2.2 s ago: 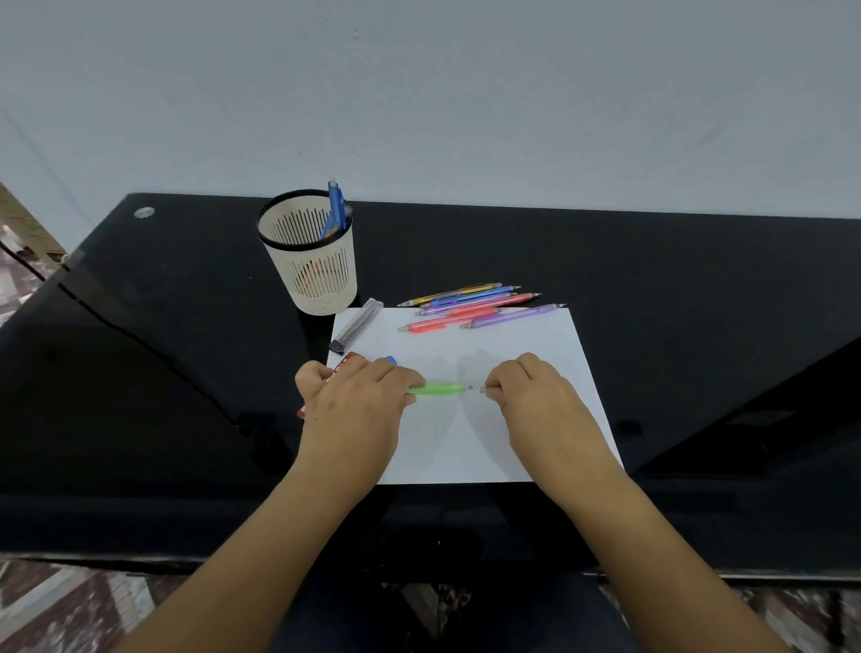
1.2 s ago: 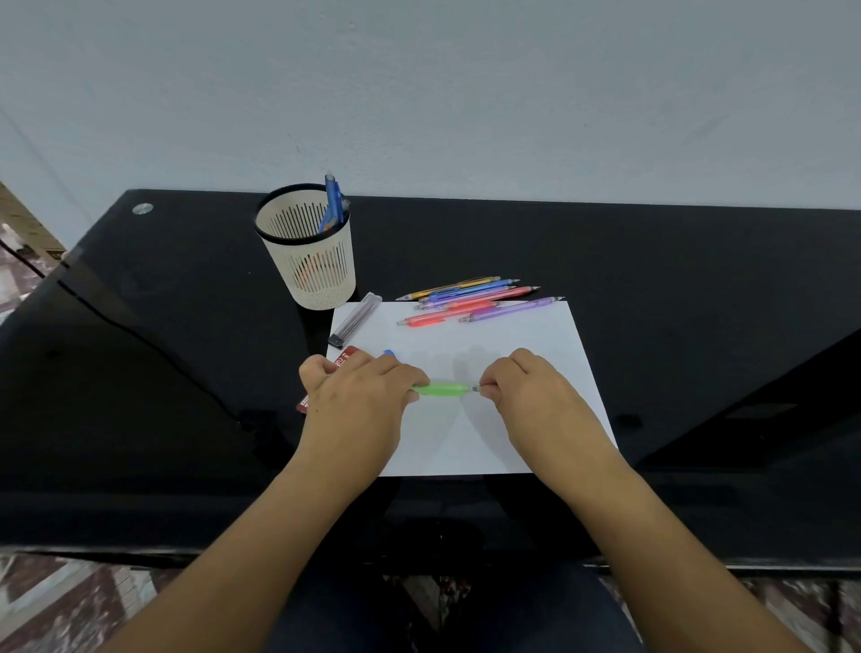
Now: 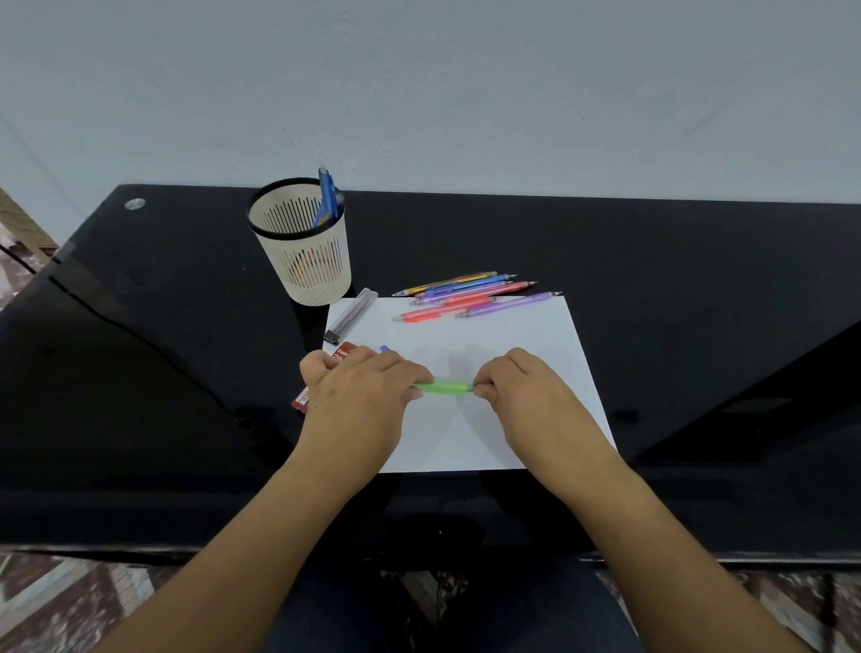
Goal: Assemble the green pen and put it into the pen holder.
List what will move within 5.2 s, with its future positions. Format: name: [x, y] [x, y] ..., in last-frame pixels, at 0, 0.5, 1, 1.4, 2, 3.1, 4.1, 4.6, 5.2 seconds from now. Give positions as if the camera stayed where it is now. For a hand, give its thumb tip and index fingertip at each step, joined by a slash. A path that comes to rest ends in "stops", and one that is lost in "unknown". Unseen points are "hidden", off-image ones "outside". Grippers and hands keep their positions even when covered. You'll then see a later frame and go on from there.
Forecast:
green mechanical pen: [433, 386] [433, 382] [437, 389] [448, 381] [465, 359] [502, 285] [498, 332] stops
left hand: [403, 392]/[421, 383] [404, 386]/[418, 376] [407, 394]/[423, 388] [422, 386]/[433, 372] [414, 373]/[412, 353] [404, 381]/[402, 365] stops
right hand: [479, 380]/[475, 377] [496, 395]/[495, 387] [494, 407]/[492, 397] [480, 405]/[469, 379] [508, 362]/[501, 344] [513, 268]/[523, 246] [496, 286]/[522, 247] [507, 283]/[522, 253] [507, 283]/[521, 257]

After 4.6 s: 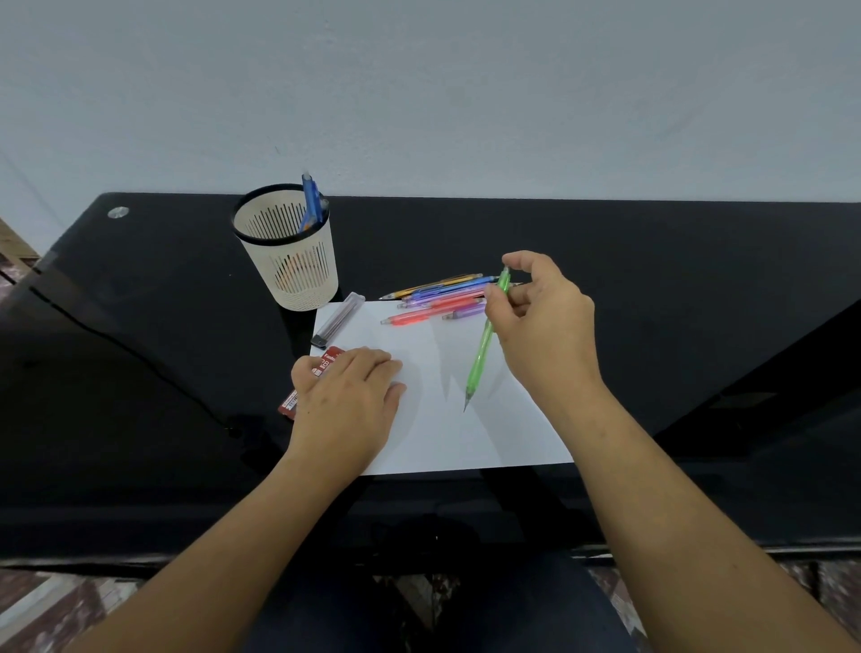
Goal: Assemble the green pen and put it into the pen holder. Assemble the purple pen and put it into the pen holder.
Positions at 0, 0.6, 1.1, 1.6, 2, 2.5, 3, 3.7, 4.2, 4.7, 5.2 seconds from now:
green mechanical pen: [486, 338] [480, 337] [483, 334] [483, 334] [490, 328] [490, 306] [472, 344] [405, 239] [341, 212] [349, 206] [333, 228]
left hand: [390, 381]/[389, 370] [391, 381]/[388, 371] [391, 382]/[388, 372] [391, 382]/[389, 370] [392, 381]/[391, 370] [389, 389]/[386, 364] [366, 398]/[361, 362] [242, 291]/[226, 261] [229, 248]/[235, 223] [218, 230]/[243, 229] [233, 254]/[251, 235]
right hand: [491, 284]/[504, 255] [490, 284]/[504, 259] [496, 282]/[509, 255] [498, 281]/[513, 256] [499, 278]/[519, 247] [504, 289]/[536, 281] [504, 360]/[493, 333] [431, 239]/[420, 226] [365, 210]/[353, 178] [345, 198]/[354, 184] [355, 187]/[350, 180]

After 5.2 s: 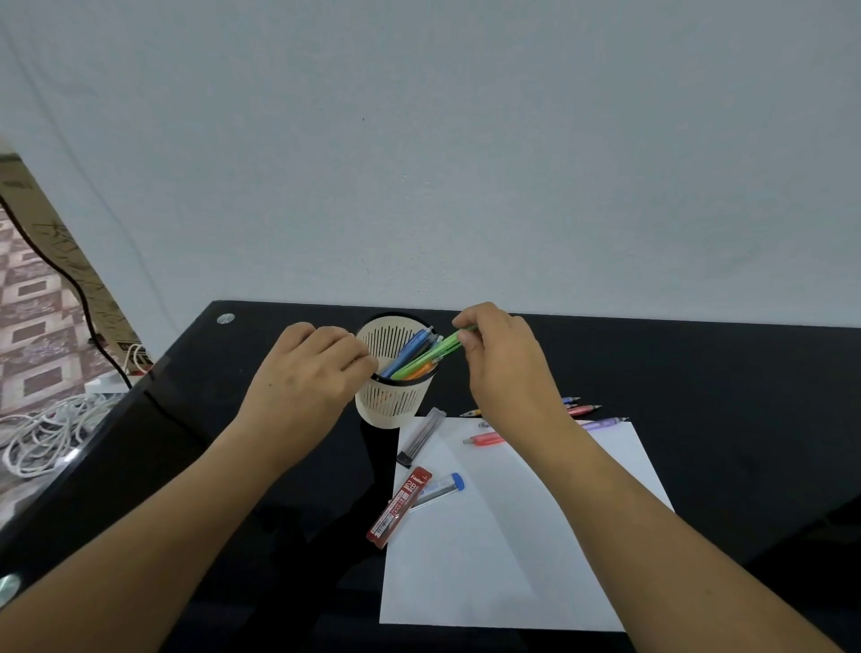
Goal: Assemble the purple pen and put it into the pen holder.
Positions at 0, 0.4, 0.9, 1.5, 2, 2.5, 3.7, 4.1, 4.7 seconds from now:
green mechanical pen: [433, 354] [420, 369] [421, 350] stops
purple mechanical pen: [600, 423] [600, 423] [600, 423] [600, 423] [592, 426] [604, 483] [578, 482] [585, 489] [594, 489]
left hand: [347, 378]/[364, 361] [353, 394]/[374, 368] [370, 391]/[378, 367] [501, 434]/[500, 401] [513, 442]/[506, 413] [538, 474]/[537, 441] [490, 472]/[494, 460] stops
right hand: [464, 326]/[457, 317] [442, 353]/[436, 329] [494, 371]/[486, 358] [582, 426]/[577, 402] [573, 429]/[572, 400] [592, 466]/[574, 458] [574, 463]/[562, 456] [579, 470]/[568, 464] [588, 473]/[577, 467]

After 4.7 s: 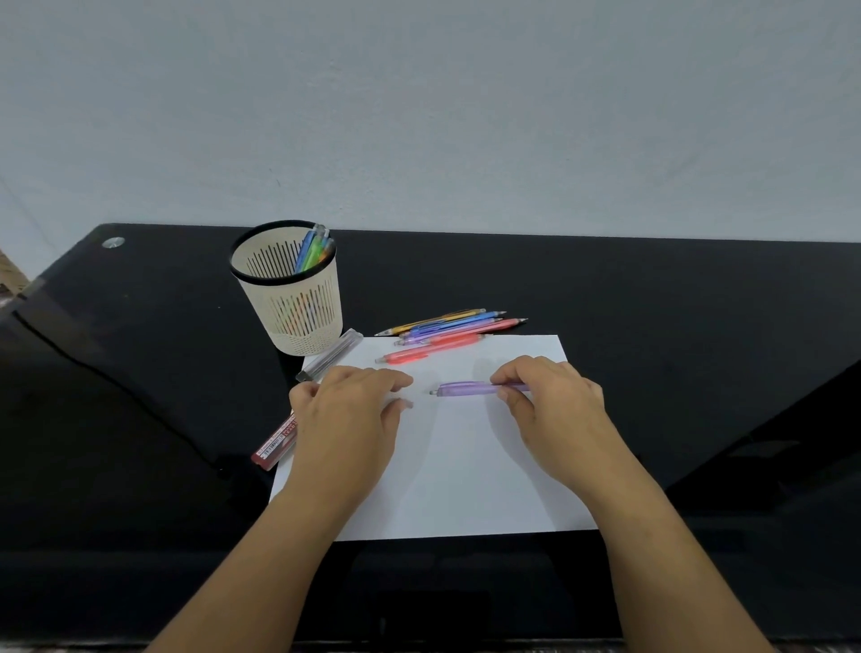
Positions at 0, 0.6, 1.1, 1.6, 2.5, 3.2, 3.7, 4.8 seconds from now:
purple mechanical pen: [487, 388] [491, 375] [504, 357] [498, 390] [481, 421] [448, 411] [431, 403] [428, 401]
left hand: [401, 394]/[406, 369] [403, 394]/[396, 373] [404, 393]/[395, 371] [404, 396]/[397, 374] [396, 398]/[395, 370] [424, 410]/[427, 388] [404, 405]/[406, 390] [402, 403]/[404, 388]
right hand: [502, 383]/[491, 377] [496, 371]/[499, 364] [515, 378]/[508, 364] [480, 421]/[475, 392] [496, 410]/[486, 376] [462, 406]/[458, 398] [488, 399]/[480, 389] [493, 392]/[488, 397]

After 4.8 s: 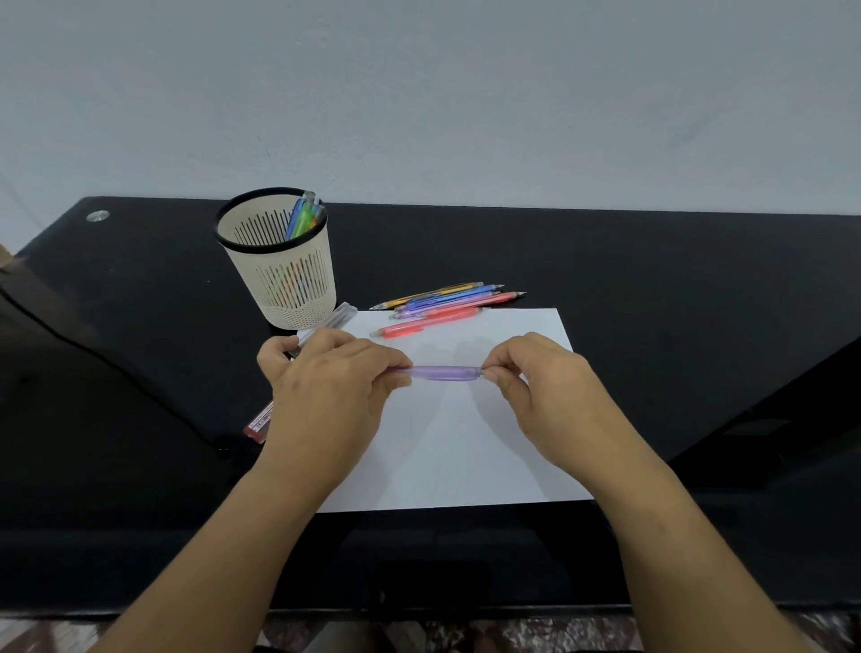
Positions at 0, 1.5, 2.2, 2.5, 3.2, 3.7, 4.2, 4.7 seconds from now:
purple mechanical pen: [424, 372] [400, 367] [441, 421] stops
lead refill case with red label and clear back: [328, 324] [328, 324] [328, 324] [328, 324] [325, 322] [372, 321] [455, 376] [486, 347]
small gray pen end cap: [486, 373] [511, 402] stops
left hand: [397, 376]/[399, 360] [381, 371]/[384, 356] [447, 411]/[443, 385] [362, 359]/[347, 334] [318, 331]/[304, 320] [349, 334]/[345, 320] [423, 395]/[427, 372] [402, 385]/[394, 346]
right hand: [491, 364]/[485, 369] [506, 388]/[503, 354] [468, 427]/[467, 394] [466, 402]/[469, 372] [471, 379]/[467, 363] [476, 373]/[471, 353] [460, 389]/[451, 342] [479, 367]/[481, 332]

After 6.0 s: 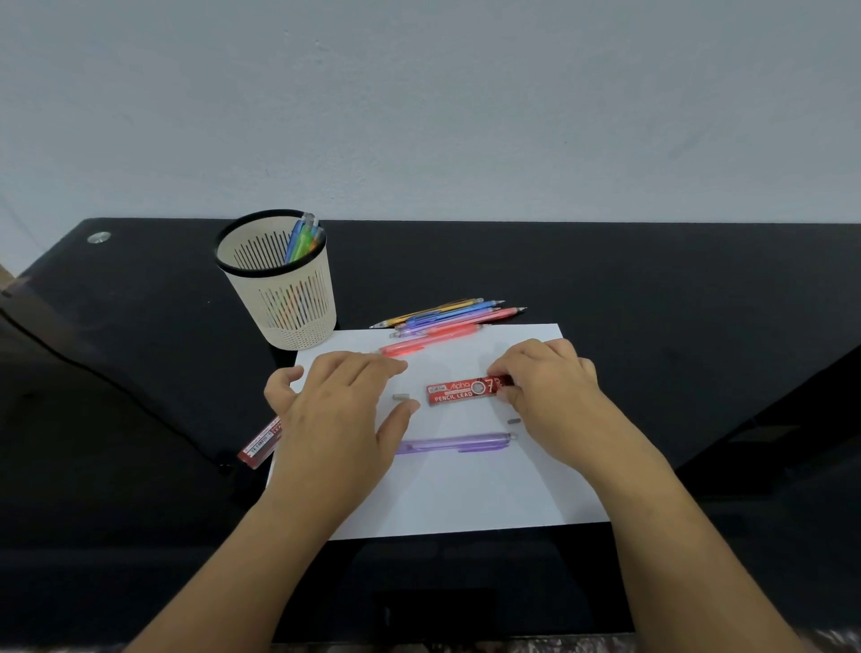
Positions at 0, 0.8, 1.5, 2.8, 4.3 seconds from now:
lead refill case with red label and clear back: [468, 389] [433, 392] [435, 391] [423, 381] [422, 381]
left hand: [407, 407]/[398, 368] [411, 410]/[413, 377] [421, 406]/[417, 379] [384, 376]/[394, 345] [371, 385]/[407, 330]
right hand: [490, 382]/[479, 361] [455, 393]/[447, 358] [465, 388]/[454, 367] [467, 381]/[461, 375] [467, 380]/[465, 386]

